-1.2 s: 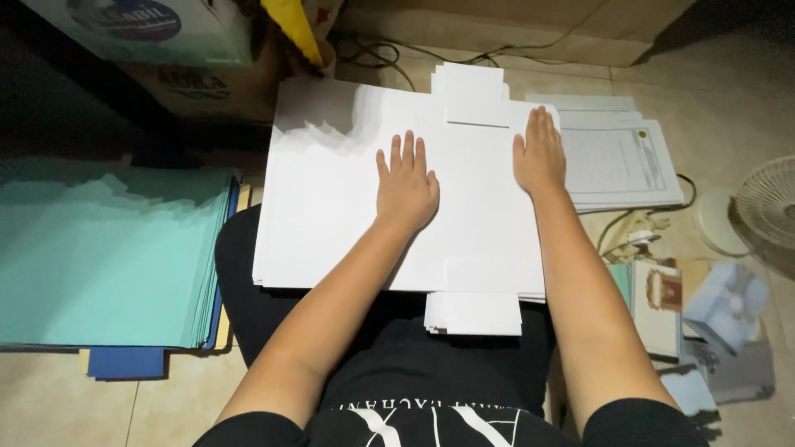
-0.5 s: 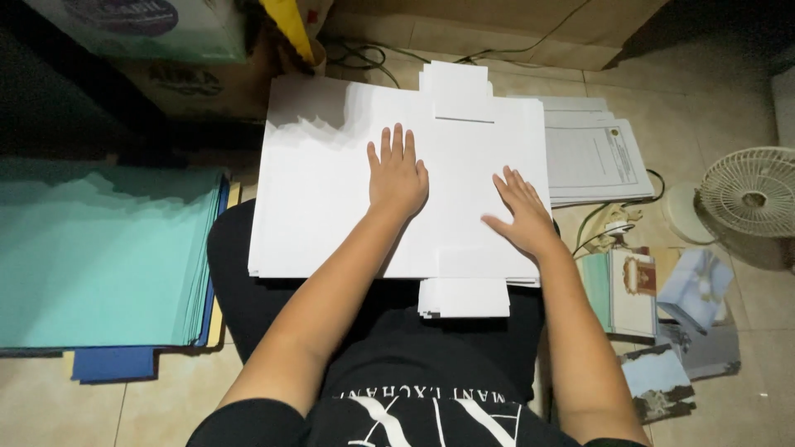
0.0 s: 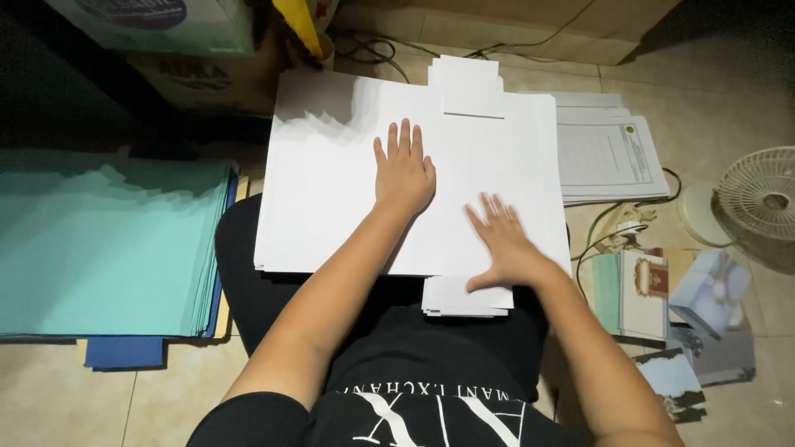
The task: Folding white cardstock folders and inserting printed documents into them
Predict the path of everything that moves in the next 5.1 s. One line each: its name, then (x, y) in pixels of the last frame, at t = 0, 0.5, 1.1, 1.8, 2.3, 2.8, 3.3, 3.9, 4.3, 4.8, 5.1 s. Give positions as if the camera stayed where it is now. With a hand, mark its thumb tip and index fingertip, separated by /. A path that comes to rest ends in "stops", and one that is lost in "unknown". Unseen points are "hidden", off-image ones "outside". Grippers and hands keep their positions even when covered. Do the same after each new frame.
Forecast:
right hand: (462, 293)/(466, 209) (440, 260)/(455, 217) (451, 147)/(475, 126) (454, 114)/(477, 89) (506, 138)/(539, 125) (453, 128)/(475, 101) (443, 116)/(460, 84) (459, 114)/(481, 92) (495, 122)/(521, 105) (482, 252)/(500, 216) (455, 244)/(468, 205)

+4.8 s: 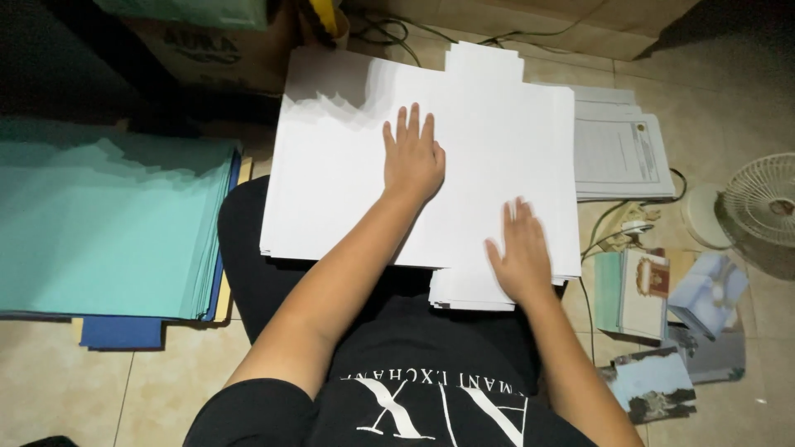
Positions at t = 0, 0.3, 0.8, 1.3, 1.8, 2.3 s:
left hand: (433, 145)/(429, 119) (430, 144)/(426, 118) (425, 152)/(418, 119) (429, 152)/(425, 125) (471, 214)/(462, 173) (485, 192)/(475, 152)
right hand: (488, 242)/(508, 206) (462, 232)/(476, 194) (449, 90)/(472, 62) (527, 125)/(556, 113) stops

